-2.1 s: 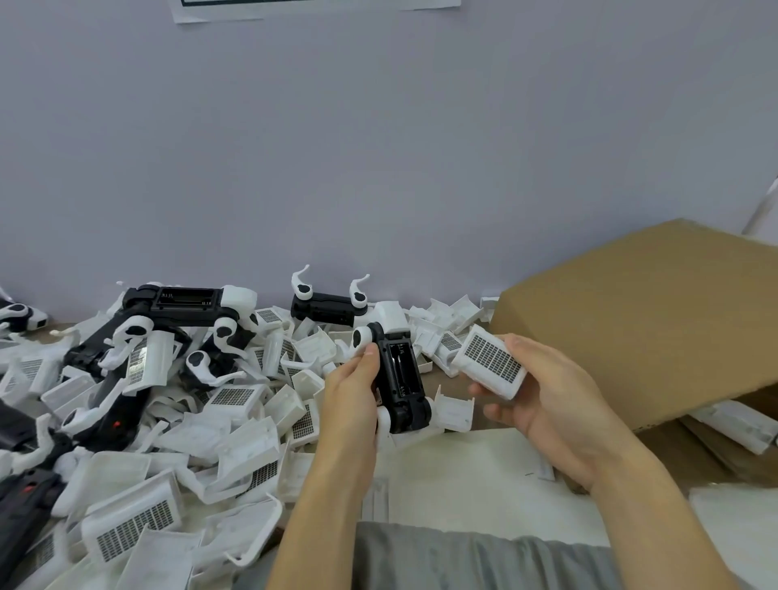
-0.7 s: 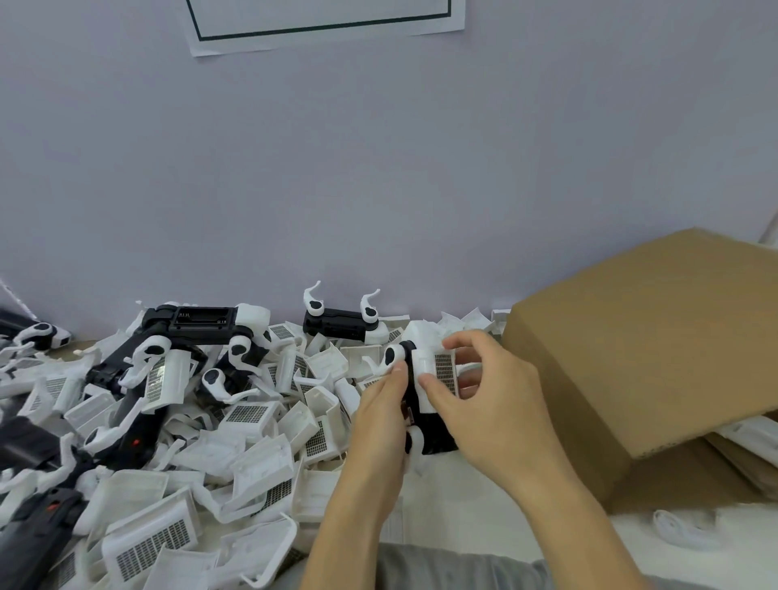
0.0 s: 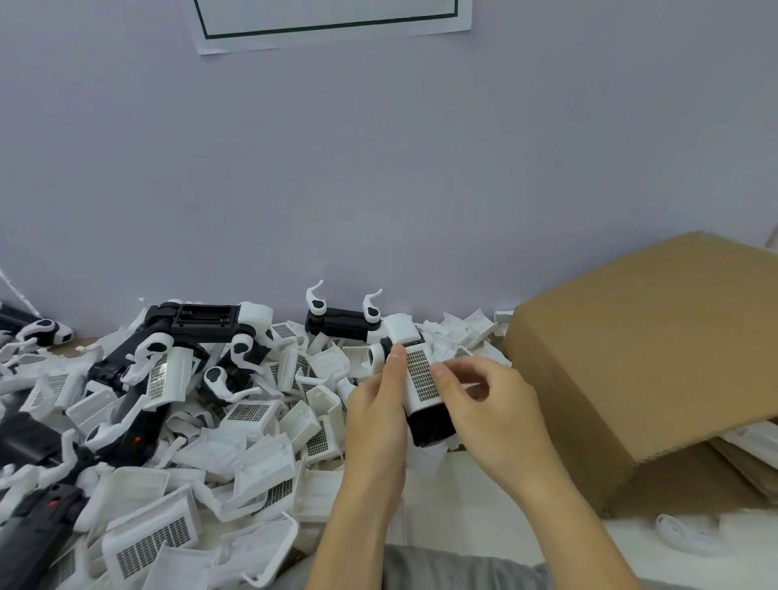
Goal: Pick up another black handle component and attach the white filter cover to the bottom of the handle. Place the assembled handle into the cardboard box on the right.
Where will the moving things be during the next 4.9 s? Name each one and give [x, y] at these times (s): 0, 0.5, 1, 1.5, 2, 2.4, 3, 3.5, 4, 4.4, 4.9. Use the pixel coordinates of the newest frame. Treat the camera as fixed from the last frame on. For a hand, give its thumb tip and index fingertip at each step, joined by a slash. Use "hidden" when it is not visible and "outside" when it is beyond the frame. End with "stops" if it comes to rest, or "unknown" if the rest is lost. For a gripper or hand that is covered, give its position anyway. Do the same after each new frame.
black handle body with white legs: [418, 387] [446, 394] [430, 393] [435, 387] [444, 381] [450, 374] [436, 351] [449, 374] [442, 400] [599, 253] hidden
white filter cover with grid: [421, 376] [447, 390] [429, 390] [434, 377] [441, 369] [451, 368] [438, 342] hidden hidden hidden hidden
left hand: [403, 347]/[436, 362] [430, 356]/[461, 368] [412, 345]/[452, 383] [422, 352]/[451, 364] [442, 381]/[458, 368] [454, 381]/[455, 355] [401, 344]/[443, 344] [403, 334]/[402, 312] [387, 352]/[406, 337] [354, 349]/[386, 345] [392, 377]/[412, 367]
right hand: [433, 364]/[429, 366] [450, 363]/[424, 374] [438, 360]/[418, 376] [445, 361]/[419, 368] [452, 366]/[430, 361] [452, 364]/[432, 357] [422, 382]/[445, 335] [483, 352]/[435, 394] [448, 431]/[454, 428] [602, 275]/[586, 285] [653, 286]/[615, 282]

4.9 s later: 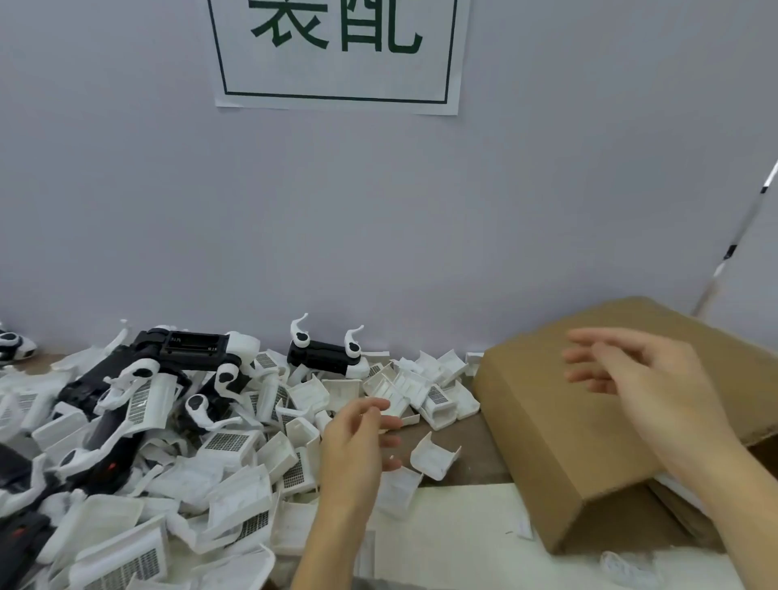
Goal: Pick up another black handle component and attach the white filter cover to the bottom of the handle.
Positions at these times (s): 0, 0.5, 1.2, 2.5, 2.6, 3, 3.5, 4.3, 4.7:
black handle body with white legs: [325, 356] [325, 356] [403, 315] [406, 412] [405, 415] [400, 409] [449, 428] [372, 407] [356, 420]
left hand: [370, 413]/[389, 405] [351, 422]/[371, 405] [360, 409]/[364, 387] [403, 407]/[412, 408] [407, 406]/[417, 408] [396, 405]/[409, 395] [435, 454]/[467, 435] [357, 396]/[381, 391] [357, 389]/[376, 396]
right hand: [598, 346]/[567, 340] [339, 369]/[364, 361] [418, 305]/[425, 293] [387, 458]/[398, 425] [387, 459]/[400, 439] [384, 450]/[392, 414] [426, 409]/[447, 408] [441, 411]/[434, 392] [405, 420]/[404, 419]

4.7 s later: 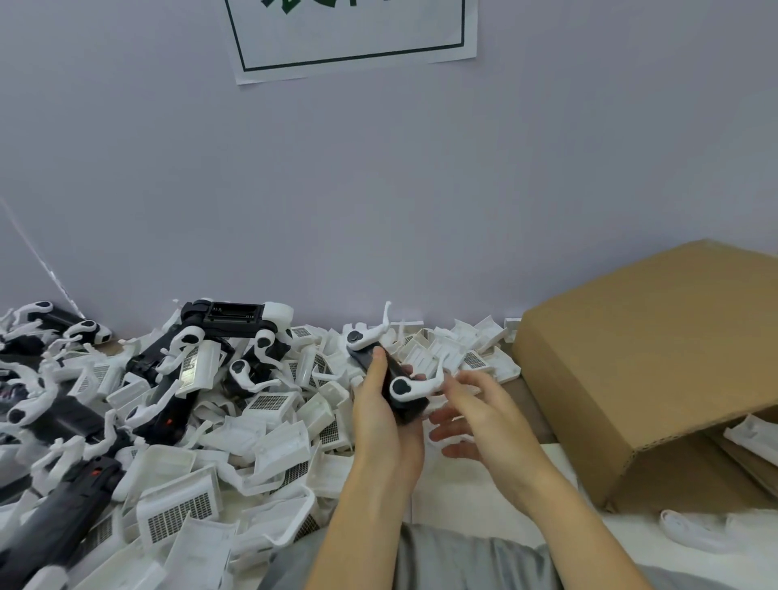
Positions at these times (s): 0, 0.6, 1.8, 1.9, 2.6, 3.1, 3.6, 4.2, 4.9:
black handle body with white legs: [388, 377] [421, 362] [427, 359] [431, 358] [413, 375] [416, 383] [418, 381] [423, 378] [436, 380]
white filter cover with grid: hidden hidden hidden hidden outside outside outside [614, 444] [475, 385]
left hand: [387, 346]/[408, 355] [403, 356]/[427, 349] [414, 352]/[433, 340] [418, 352]/[432, 332] [423, 354]/[433, 356] [429, 361]/[435, 363] [428, 367]/[434, 370] [439, 365]/[432, 375] [446, 373]/[432, 371]
right hand: [437, 376]/[437, 377] [436, 392]/[423, 393] [441, 400]/[425, 401] [445, 398]/[432, 403] [507, 419]/[481, 400] outside outside [596, 416]/[550, 407] [483, 368]/[485, 350]

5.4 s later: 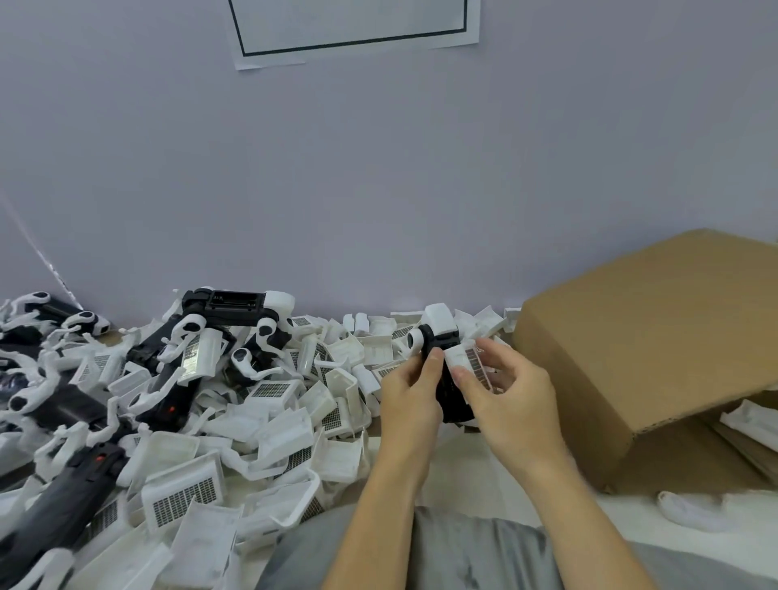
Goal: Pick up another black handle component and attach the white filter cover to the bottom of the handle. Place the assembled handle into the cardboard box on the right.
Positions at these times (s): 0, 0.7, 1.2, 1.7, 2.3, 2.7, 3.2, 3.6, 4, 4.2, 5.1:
black handle body with white legs: [446, 365] [449, 362] [459, 364] [462, 372] [462, 360] [437, 348] [466, 352] [471, 367] [452, 376] [438, 420] hidden
white filter cover with grid: [469, 367] [454, 366] [458, 366] [463, 376] [459, 360] [435, 344] [476, 336] hidden hidden hidden hidden
left hand: [436, 351]/[457, 348] [448, 349]/[466, 345] [449, 336]/[476, 346] [445, 341]/[467, 370] [448, 352]/[467, 349] [430, 341]/[428, 356] [399, 330]/[403, 310] [435, 339]/[426, 321] [417, 337]/[409, 328] [414, 359]/[406, 353] [420, 363]/[438, 348]
right hand: [458, 363]/[473, 334] [439, 361]/[459, 335] [466, 337]/[437, 356] [467, 345]/[448, 353] [465, 357]/[447, 342] [432, 358]/[450, 337] [499, 336]/[503, 376] [506, 352]/[492, 359] [471, 358]/[456, 390] [448, 435]/[441, 449] [692, 233]/[663, 231]

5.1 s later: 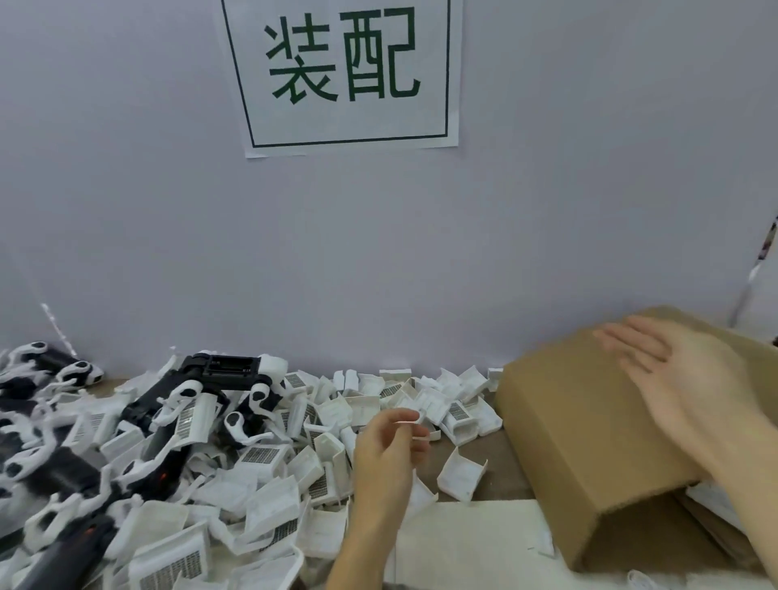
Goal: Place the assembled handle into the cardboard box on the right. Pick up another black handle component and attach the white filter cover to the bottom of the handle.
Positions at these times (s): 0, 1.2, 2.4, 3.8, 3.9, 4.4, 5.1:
black handle body with white legs: [231, 370] [299, 314] [429, 444] [456, 452] [457, 455] [450, 445] [388, 440]
left hand: [402, 432]/[419, 418] [298, 342]/[277, 337] [426, 426]/[438, 439] [445, 463]/[467, 451] [443, 470]/[465, 453] [443, 458]/[454, 437] [377, 414]/[405, 423]
right hand: [640, 325]/[618, 317] [469, 483]/[444, 477] [401, 488]/[430, 442] [431, 436]/[468, 406] [437, 435]/[464, 412] [436, 434]/[461, 407] [440, 431]/[411, 438]

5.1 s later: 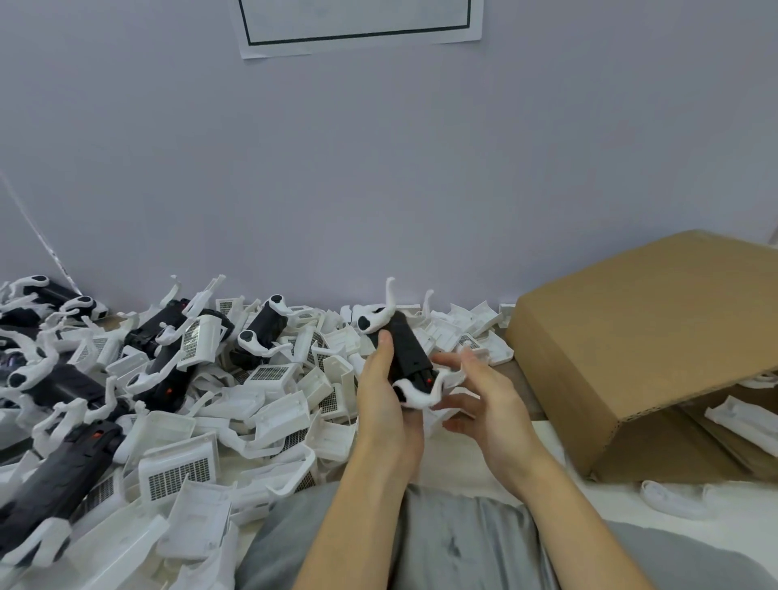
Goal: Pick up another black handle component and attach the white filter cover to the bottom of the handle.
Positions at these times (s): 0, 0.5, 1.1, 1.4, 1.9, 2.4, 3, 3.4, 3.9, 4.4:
black handle body with white legs: [401, 353] [421, 359] [421, 355] [421, 357] [420, 357] [420, 357] [421, 358] [418, 354] [416, 353] [432, 354]
left hand: [389, 331]/[417, 342] [399, 339]/[429, 347] [398, 336]/[432, 341] [398, 338]/[429, 341] [399, 338]/[430, 343] [400, 338]/[429, 340] [401, 340]/[429, 346] [397, 351]/[420, 339] [427, 340]/[416, 347] [424, 342]/[458, 363]
right hand: [455, 347]/[424, 357] [423, 389]/[412, 379] [424, 394]/[414, 368] [421, 387]/[411, 365] [426, 412]/[407, 371] [423, 393]/[409, 361] [425, 408]/[410, 373] [430, 387]/[427, 355] [420, 368]/[424, 351] [453, 354]/[435, 376]

